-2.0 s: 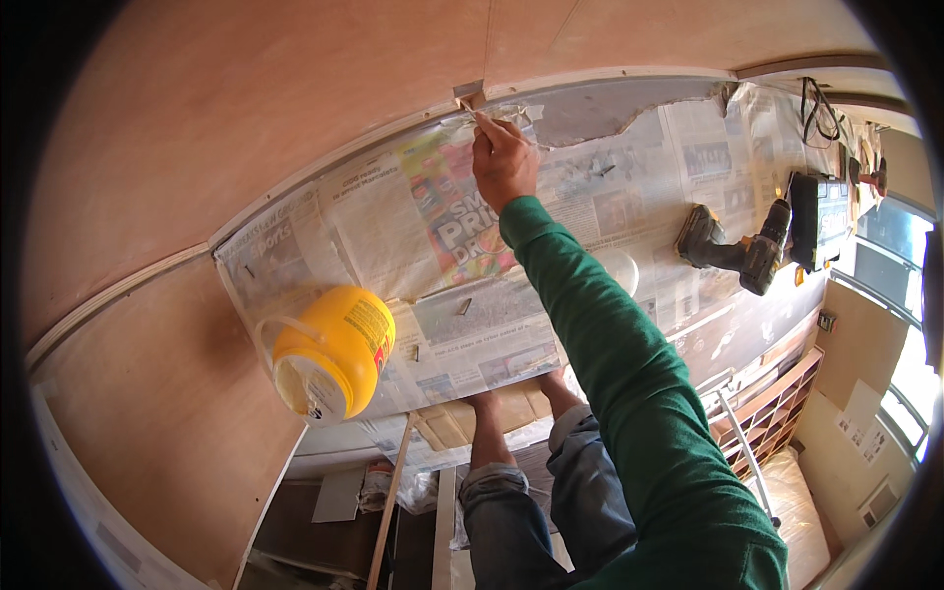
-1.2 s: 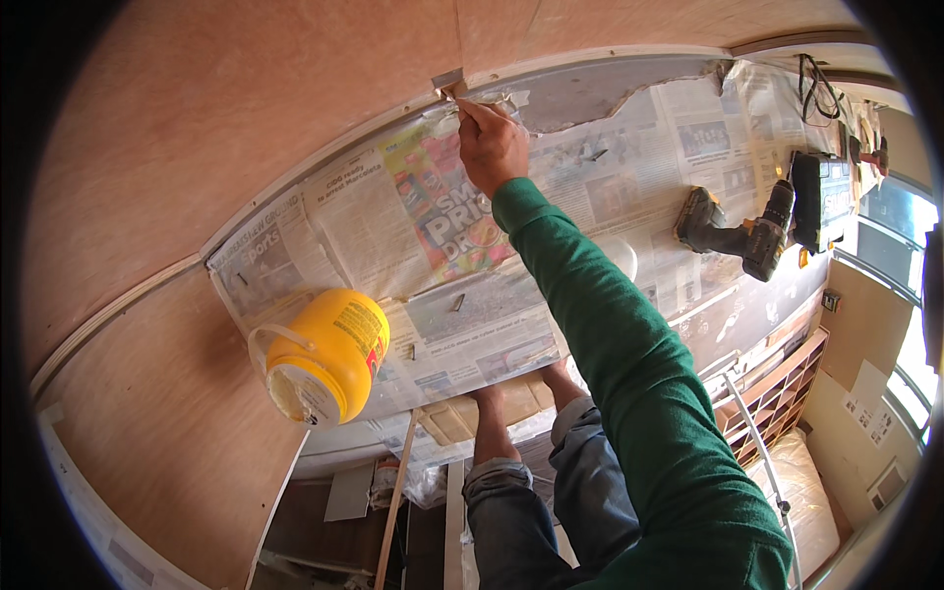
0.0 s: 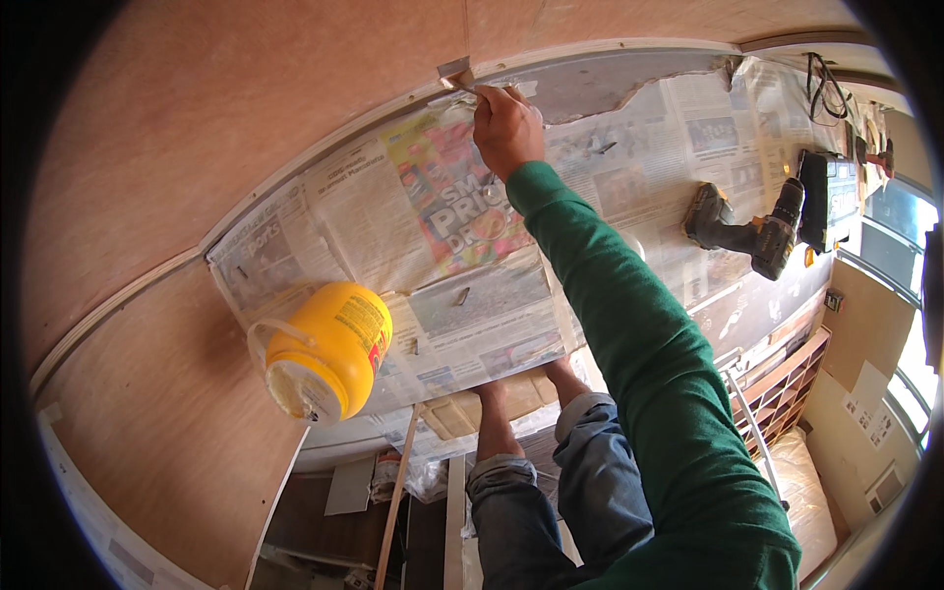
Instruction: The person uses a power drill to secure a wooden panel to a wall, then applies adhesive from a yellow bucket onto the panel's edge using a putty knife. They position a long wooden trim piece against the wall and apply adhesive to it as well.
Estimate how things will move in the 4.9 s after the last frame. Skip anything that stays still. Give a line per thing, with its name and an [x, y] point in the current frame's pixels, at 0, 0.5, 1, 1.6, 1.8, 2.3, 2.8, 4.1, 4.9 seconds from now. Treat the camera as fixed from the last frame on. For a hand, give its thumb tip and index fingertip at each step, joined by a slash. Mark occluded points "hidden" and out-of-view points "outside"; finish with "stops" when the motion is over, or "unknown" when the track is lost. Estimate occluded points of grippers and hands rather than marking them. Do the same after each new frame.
narrow metal putty knife: [466, 88] [468, 75] [464, 76] [464, 91] [457, 109] [299, 398] [302, 382] [320, 392] [483, 101]
long wooden trim strip: [391, 519] [393, 526] [392, 528] [395, 529] [398, 549] [418, 571] [416, 564] [403, 528] [396, 523]
left hand: [486, 356]/[470, 352] [477, 357]/[463, 355] [474, 357]/[464, 354] [477, 356]/[463, 354] [474, 356]/[460, 354] [457, 358]/[445, 356] [452, 357]/[438, 354] [451, 359]/[441, 353] [463, 360]/[454, 353]
right hand: [485, 98]/[479, 89] [486, 68]/[485, 74] [476, 74]/[478, 76] [468, 96]/[466, 92] [476, 119]/[479, 111] [313, 405]/[310, 391] [308, 388]/[320, 382] [342, 409]/[334, 392] [493, 120]/[484, 123]

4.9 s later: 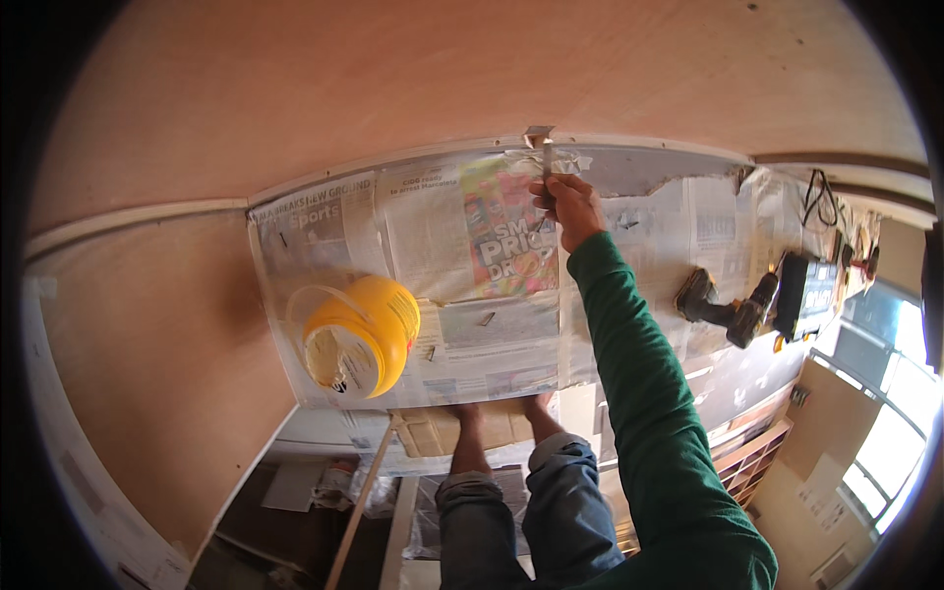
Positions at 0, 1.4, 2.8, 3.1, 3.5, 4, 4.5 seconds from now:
narrow metal putty knife: [547, 162] [553, 146] [554, 138] [551, 137] [562, 134] [553, 133] [550, 133]
long wooden trim strip: [351, 524] [379, 514] [384, 513] stops
right hand: [551, 180]/[543, 180] [565, 161]/[557, 151] [570, 137]/[564, 130] [570, 134]/[562, 126] [580, 133]/[571, 125] [577, 134]/[565, 128] [570, 134]/[557, 126]

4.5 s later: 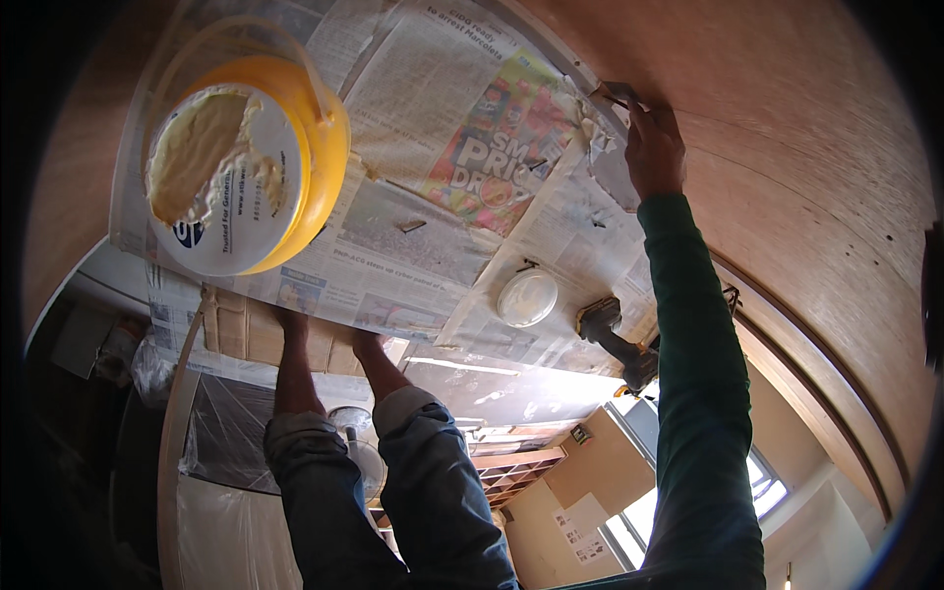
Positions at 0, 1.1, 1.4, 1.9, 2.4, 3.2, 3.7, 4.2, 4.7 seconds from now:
narrow metal putty knife: [618, 102] [607, 99] [626, 119] [219, 166] [184, 194] [286, 209] [628, 121] [606, 102] [610, 102]
long wooden trim strip: [171, 431] [169, 442] [165, 466] [159, 514] [157, 512] [161, 476] [158, 447] [162, 438] [161, 436]
left hand: [290, 285]/[279, 278] [292, 286]/[283, 277] [307, 287]/[291, 275] [293, 273]/[278, 263] [287, 272]/[272, 258] [293, 275]/[278, 261] [289, 284]/[281, 275] stops
right hand: [636, 119]/[630, 104] [627, 113]/[622, 101] [647, 131]/[639, 117] [260, 162]/[279, 156] [199, 201]/[226, 196] [368, 229]/[338, 208] [644, 145]/[645, 130] [616, 118]/[613, 103] [623, 118]/[619, 104]

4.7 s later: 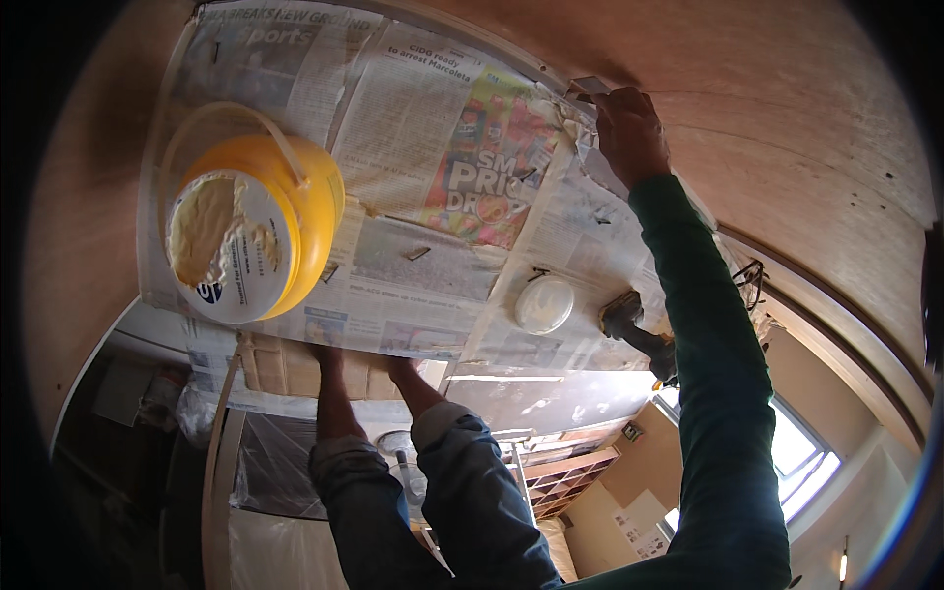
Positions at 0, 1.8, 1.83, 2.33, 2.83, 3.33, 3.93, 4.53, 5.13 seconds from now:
narrow metal putty knife: [586, 99] [579, 94] [576, 91] [590, 94] [583, 93] [599, 93] [602, 99] [581, 96] [576, 350]
long wooden trim strip: [209, 472] [219, 487] [219, 485] [219, 481] [220, 478] [219, 480] [219, 480] [215, 478] outside
left hand: [326, 323]/[313, 316] [325, 322]/[315, 316] [325, 321]/[315, 315] [327, 318]/[316, 312] [328, 318]/[316, 311] [327, 317]/[315, 310] [325, 317]/[315, 312] [322, 316]/[310, 309] [208, 585]/[194, 583]
right hand: [601, 112]/[595, 98] [604, 103]/[585, 91] [603, 102]/[584, 89] [608, 95]/[593, 85] [606, 100]/[588, 89] [622, 96]/[609, 85] [630, 112]/[608, 99] [606, 108]/[593, 94] [591, 369]/[588, 368]

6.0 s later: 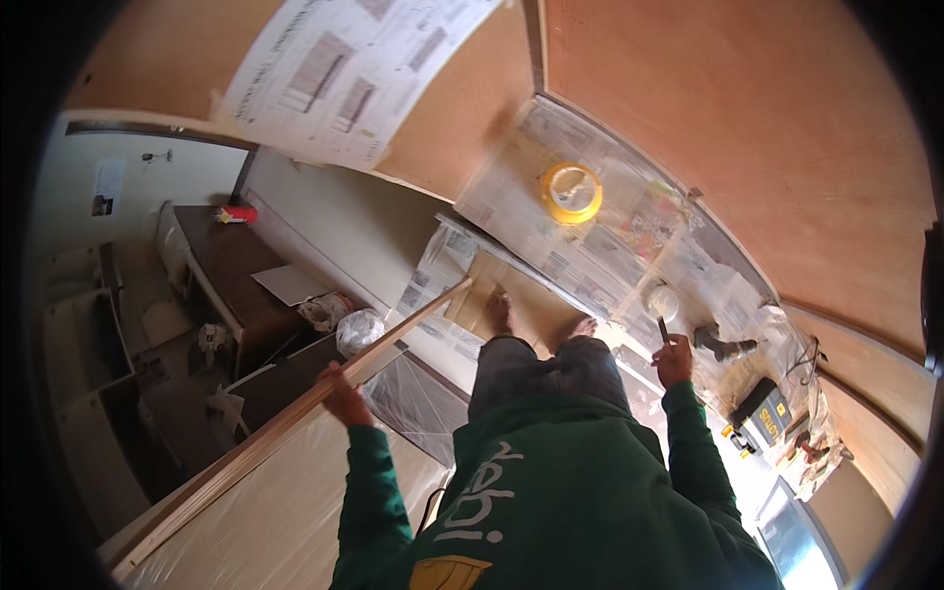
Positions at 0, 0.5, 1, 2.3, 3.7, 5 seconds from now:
narrow metal putty knife: [664, 332] [645, 330] [657, 333] [633, 326] [603, 200] [576, 195]
long wooden trim strip: [307, 404] [240, 352] [208, 345] [290, 310] [339, 344] [357, 357]
left hand: [329, 367]/[331, 370] [301, 319]/[306, 327] [332, 313]/[333, 316] [355, 287]/[346, 282] [183, 375]/[202, 354] [195, 388]/[213, 369]
right hand: [667, 349]/[668, 339] [645, 344]/[644, 336] [648, 347]/[648, 342] [637, 342]/[638, 336] [618, 206]/[618, 202] [582, 197]/[590, 202]

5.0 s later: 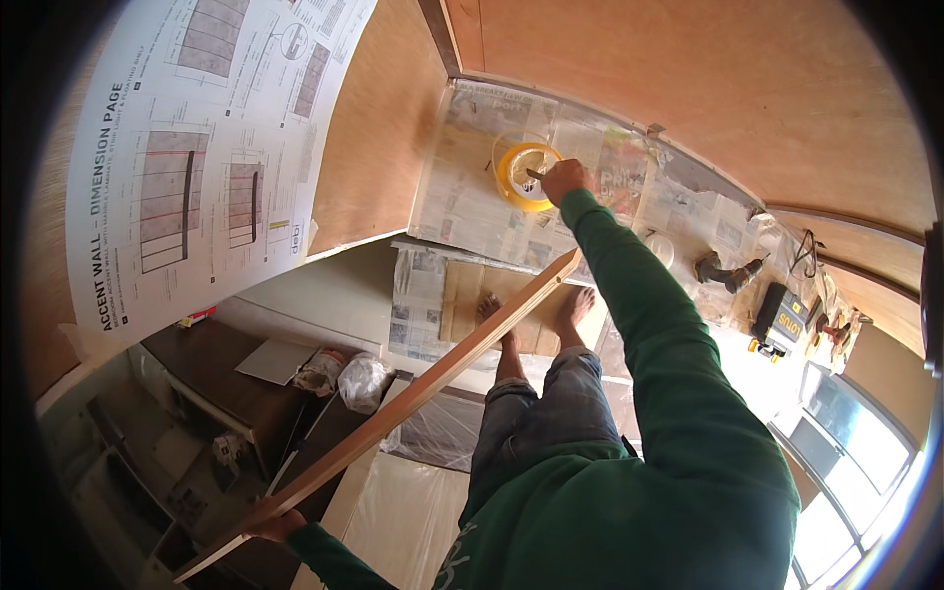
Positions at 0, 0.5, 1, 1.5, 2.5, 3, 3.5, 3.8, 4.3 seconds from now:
narrow metal putty knife: [537, 176] [543, 165] [632, 210] [734, 261] [815, 303] [838, 289] [839, 283] [842, 283] [841, 295]
long wooden trim strip: [376, 428] [372, 397] [373, 361] [367, 303] [379, 244] [389, 249] stops
left hand: [242, 533]/[247, 505] [245, 539]/[248, 510] [245, 536]/[248, 501] [225, 483]/[230, 469] [232, 438]/[213, 433] [228, 433]/[217, 440] [229, 442]/[218, 452] stops
right hand: [544, 177]/[553, 178] [556, 175]/[555, 174] [649, 228]/[645, 222] [736, 287]/[730, 277] [812, 327]/[811, 290] [826, 338]/[826, 295] [830, 331]/[828, 289] [831, 333]/[830, 292] [833, 338]/[828, 302]

